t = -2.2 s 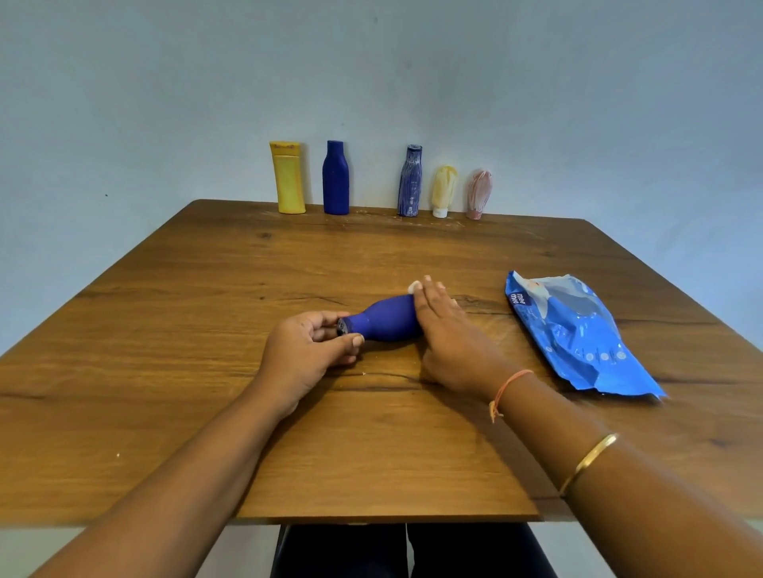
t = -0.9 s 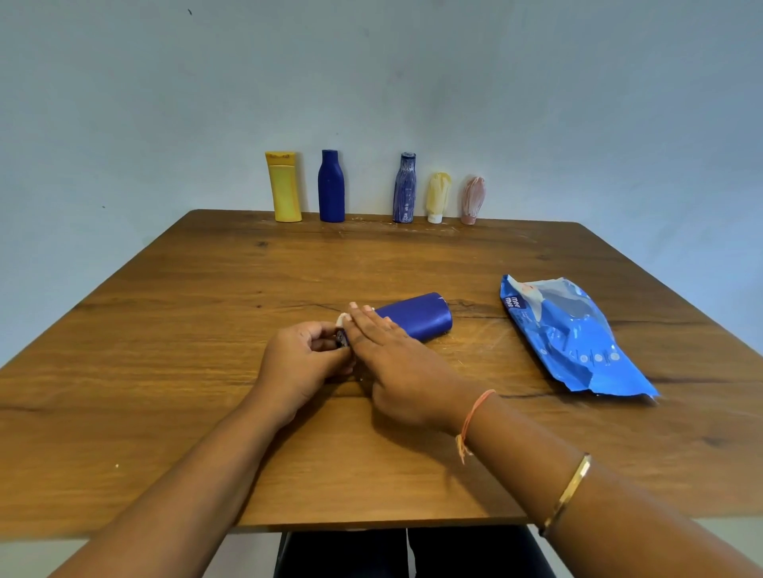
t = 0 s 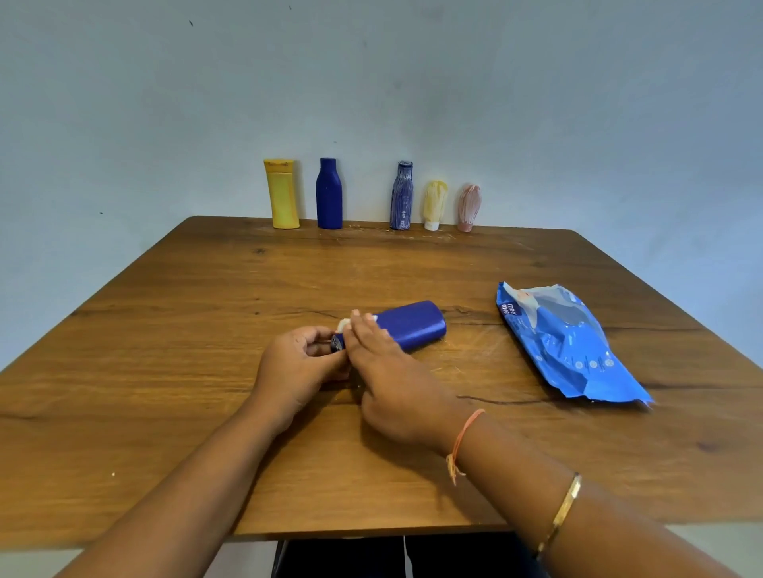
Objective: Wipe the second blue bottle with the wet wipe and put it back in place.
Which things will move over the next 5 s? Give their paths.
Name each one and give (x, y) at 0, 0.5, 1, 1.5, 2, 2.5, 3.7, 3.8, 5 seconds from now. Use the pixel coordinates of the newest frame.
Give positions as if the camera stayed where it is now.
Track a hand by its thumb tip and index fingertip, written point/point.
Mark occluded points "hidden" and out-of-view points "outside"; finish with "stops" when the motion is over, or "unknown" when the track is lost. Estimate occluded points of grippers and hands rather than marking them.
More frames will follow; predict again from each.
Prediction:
dark blue plastic bottle: (395, 328) (385, 335) (385, 330) (383, 327) (386, 331) (389, 327) (381, 328) (379, 329) (399, 296)
white wet wipe: (345, 324) (405, 313) (408, 305) (369, 303) (430, 304) (344, 321) (425, 304) (427, 308) (478, 263)
left hand: (353, 353)/(353, 335) (353, 336)/(348, 342) (335, 310)/(347, 336) (353, 355)/(348, 321) (356, 353)/(349, 326) (355, 354)/(350, 326) (344, 330)/(343, 324) (339, 323)/(342, 324) (419, 325)/(404, 255)
right hand: (364, 382)/(342, 311) (417, 351)/(400, 297) (421, 344)/(405, 286) (380, 369)/(366, 295) (429, 361)/(425, 297) (358, 392)/(340, 317) (426, 333)/(421, 289) (427, 328)/(421, 292) (475, 267)/(469, 238)

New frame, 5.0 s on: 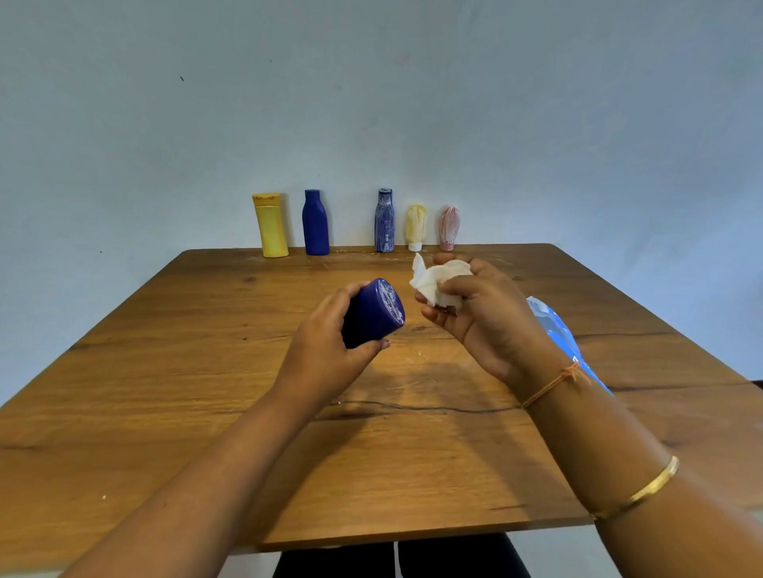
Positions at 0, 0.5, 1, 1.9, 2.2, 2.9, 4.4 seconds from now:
dark blue plastic bottle: (370, 315) (365, 321) (373, 320) (374, 322) (351, 326) (359, 326) (373, 326)
white wet wipe: (439, 280) (376, 292) (382, 282) (376, 279) (360, 309) (364, 293) (369, 273)
left hand: (390, 341)/(373, 276) (394, 333)/(392, 285) (399, 341)/(388, 280) (397, 350)/(387, 279) (383, 333)/(377, 286) (386, 343)/(386, 297) (399, 341)/(401, 292)
right hand: (436, 284)/(429, 258) (387, 315)/(377, 257) (394, 305)/(384, 254) (396, 299)/(374, 251) (387, 338)/(360, 282) (385, 318)/(364, 273) (391, 297)/(373, 251)

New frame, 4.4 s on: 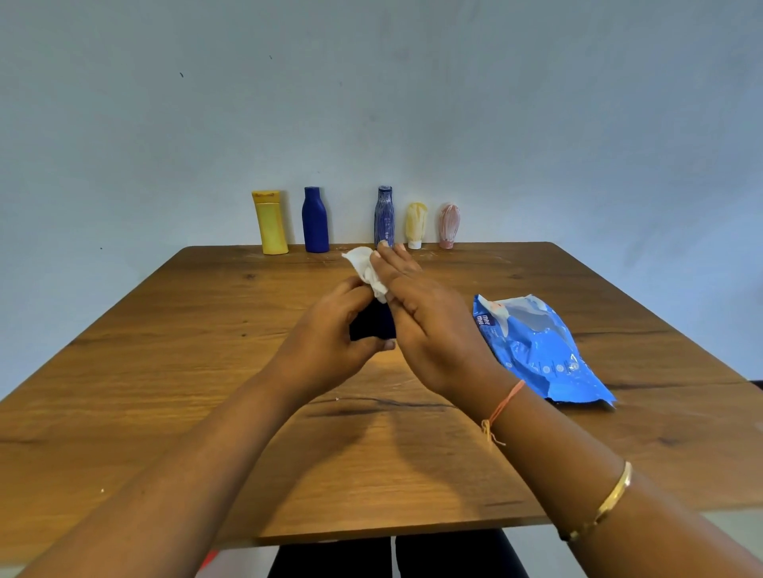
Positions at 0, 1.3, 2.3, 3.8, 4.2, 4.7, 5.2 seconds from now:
dark blue plastic bottle: (371, 322) (342, 306) (343, 307) (339, 301) (333, 308) (335, 303) (352, 310)
white wet wipe: (367, 269) (432, 315) (399, 312) (385, 319) (372, 313) (380, 327) (399, 321)
left hand: (396, 338)/(398, 289) (346, 282)/(329, 261) (327, 282)/(326, 282) (351, 291)/(348, 295) (354, 286)/(349, 290) (350, 288)/(344, 286) (364, 342)/(333, 247)
right hand: (388, 294)/(371, 247) (445, 315)/(441, 301) (381, 315)/(371, 307) (368, 325)/(371, 292) (364, 342)/(360, 287) (362, 347)/(365, 305) (376, 327)/(375, 309)

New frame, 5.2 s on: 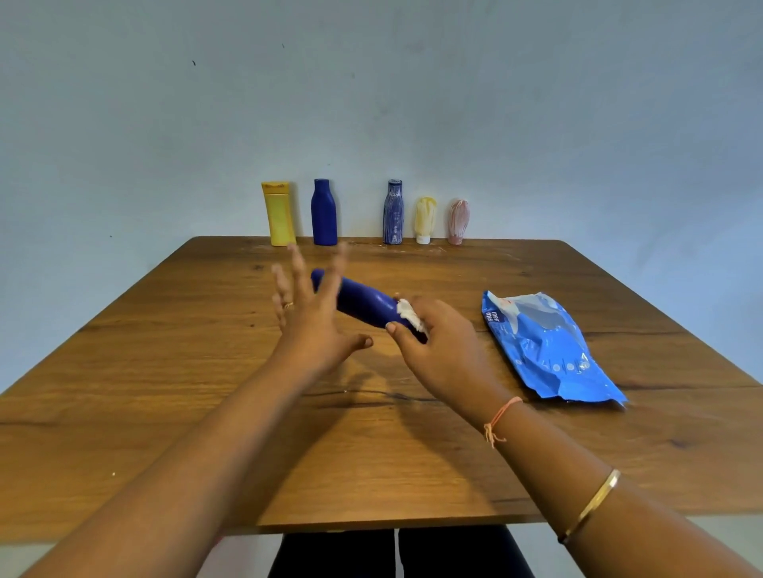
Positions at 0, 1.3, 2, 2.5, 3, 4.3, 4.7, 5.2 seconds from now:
dark blue plastic bottle: (364, 303) (358, 303) (360, 305) (362, 306) hidden (352, 276) (358, 231) (356, 217)
white wet wipe: (410, 315) (381, 278) (358, 289) (372, 273) (356, 291) (428, 300) (418, 263) (411, 263)
left hand: (373, 336)/(345, 239) (380, 308)/(375, 281) (376, 301)/(382, 298) (378, 302)/(378, 281) (369, 297)/(374, 302) (362, 265)/(336, 229) (364, 224)/(351, 193) (360, 208)/(353, 187)
right hand: (387, 321)/(386, 302) (384, 305)/(382, 250) (370, 311)/(362, 255) (380, 298)/(376, 242) (364, 317)/(356, 259) (436, 295)/(431, 289) (420, 252)/(423, 248) (408, 249)/(412, 250)

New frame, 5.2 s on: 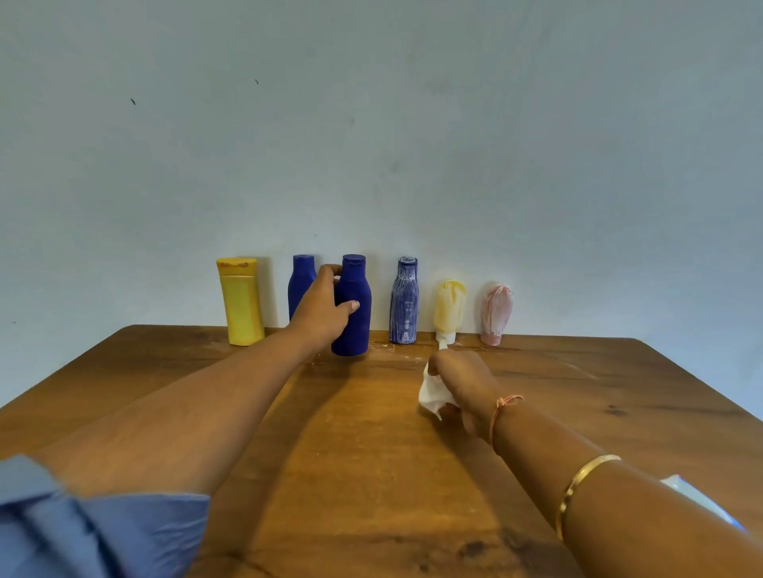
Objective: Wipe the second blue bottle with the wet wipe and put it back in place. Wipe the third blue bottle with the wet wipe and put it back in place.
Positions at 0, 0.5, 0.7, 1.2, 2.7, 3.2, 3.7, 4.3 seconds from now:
white-streaked blue bottle: (404, 301) (404, 301) (404, 301) (404, 301) (353, 472) outside outside outside
white wet wipe: (434, 391) (421, 392) (421, 392) (422, 392) (493, 483) outside outside outside
left hand: (356, 300)/(347, 269) (361, 295)/(352, 266) (361, 298)/(351, 265) (374, 295)/(364, 249) (291, 456)/(281, 428) outside outside outside
right hand: (429, 368)/(435, 367) (407, 382)/(414, 380) (407, 382)/(414, 378) (410, 383)/(415, 375) (490, 452)/(469, 446) outside outside outside/(299, 575)

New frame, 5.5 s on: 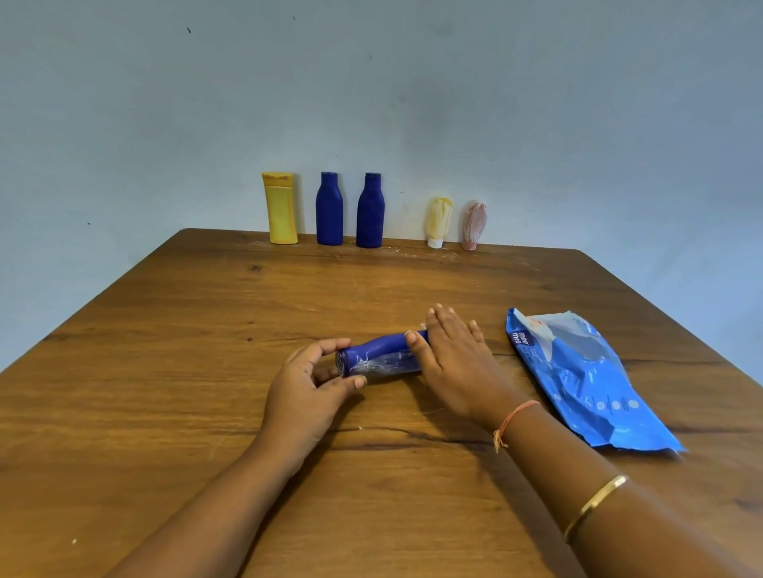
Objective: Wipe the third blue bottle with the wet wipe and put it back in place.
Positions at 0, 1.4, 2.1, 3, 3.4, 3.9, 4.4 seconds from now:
white wet wipe: hidden (343, 341) (358, 335) (433, 322) (402, 322) (429, 324) (362, 324)
left hand: (362, 380)/(355, 338) (346, 376)/(353, 348) (355, 378)/(354, 346) (363, 375)/(356, 336) (362, 372)/(368, 336) (349, 352)/(346, 327) (352, 357)/(348, 338)
right hand: (409, 335)/(426, 307) (326, 388)/(337, 334) (350, 369)/(355, 328) (425, 336)/(428, 319) (391, 341)/(395, 317) (415, 349)/(420, 317) (365, 364)/(359, 321)

